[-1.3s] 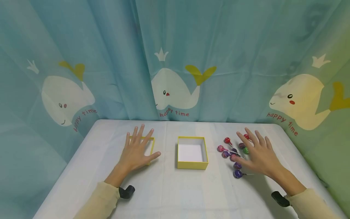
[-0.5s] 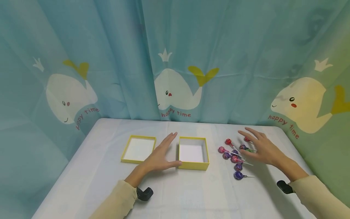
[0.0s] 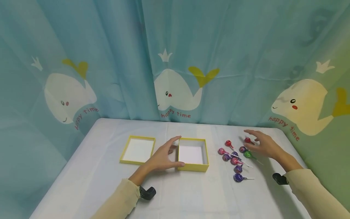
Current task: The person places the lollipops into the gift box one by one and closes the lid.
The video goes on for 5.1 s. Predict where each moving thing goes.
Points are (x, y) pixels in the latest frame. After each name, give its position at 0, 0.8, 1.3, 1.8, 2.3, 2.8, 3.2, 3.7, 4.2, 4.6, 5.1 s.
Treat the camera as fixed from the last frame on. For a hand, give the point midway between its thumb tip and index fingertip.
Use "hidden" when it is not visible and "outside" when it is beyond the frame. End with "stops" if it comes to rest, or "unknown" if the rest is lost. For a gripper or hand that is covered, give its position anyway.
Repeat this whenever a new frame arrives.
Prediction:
red lollipop: (248, 141) (247, 141) (247, 140) (249, 139) (248, 135) (237, 132) (227, 131) (207, 136) (189, 146) (185, 154) (184, 159)
right hand: (245, 139) (246, 142) (247, 142) (248, 141) (247, 137) (237, 134) (227, 134) (206, 139) (189, 149) (185, 156) (183, 161)

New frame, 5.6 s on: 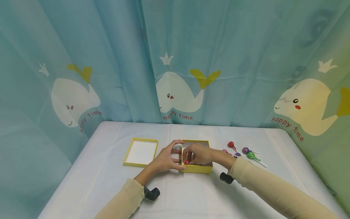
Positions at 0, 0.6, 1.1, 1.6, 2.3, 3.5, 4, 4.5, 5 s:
right hand: (187, 165) (187, 165) (189, 159) (197, 147) (214, 141) (222, 152) stops

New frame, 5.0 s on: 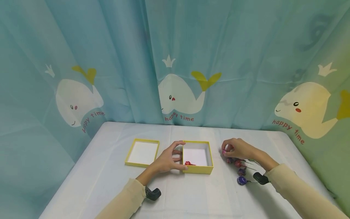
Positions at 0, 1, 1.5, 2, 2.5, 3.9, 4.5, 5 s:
pink lollipop: (225, 153) (226, 136) (223, 129) (211, 130) (199, 134) (188, 157) stops
right hand: (223, 154) (225, 138) (222, 132) (211, 132) (198, 137) (187, 159) stops

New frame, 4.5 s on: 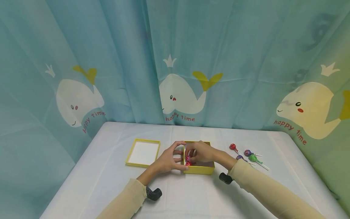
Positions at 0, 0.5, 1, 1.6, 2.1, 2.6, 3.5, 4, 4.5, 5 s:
right hand: (187, 160) (187, 160) (187, 160) (191, 156) (197, 153) (202, 149) (224, 151) (230, 159) (231, 163) (231, 163)

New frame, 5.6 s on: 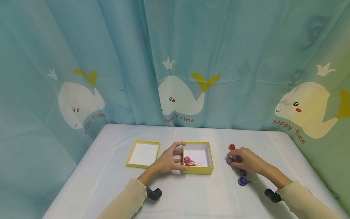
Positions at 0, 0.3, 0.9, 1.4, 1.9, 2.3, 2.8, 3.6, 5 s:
purple lollipop: (230, 161) (230, 157) (229, 146) (227, 138) (223, 136) (216, 136) (203, 138) (192, 148) (188, 155)
right hand: (230, 163) (229, 160) (229, 149) (226, 141) (222, 139) (215, 138) (202, 141) (191, 150) (187, 157)

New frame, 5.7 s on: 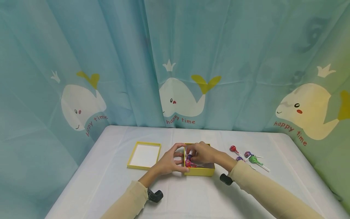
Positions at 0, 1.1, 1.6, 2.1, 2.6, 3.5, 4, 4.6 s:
right hand: (188, 158) (200, 146) (211, 142) (214, 142) (221, 141) (230, 146) (232, 150) (232, 151)

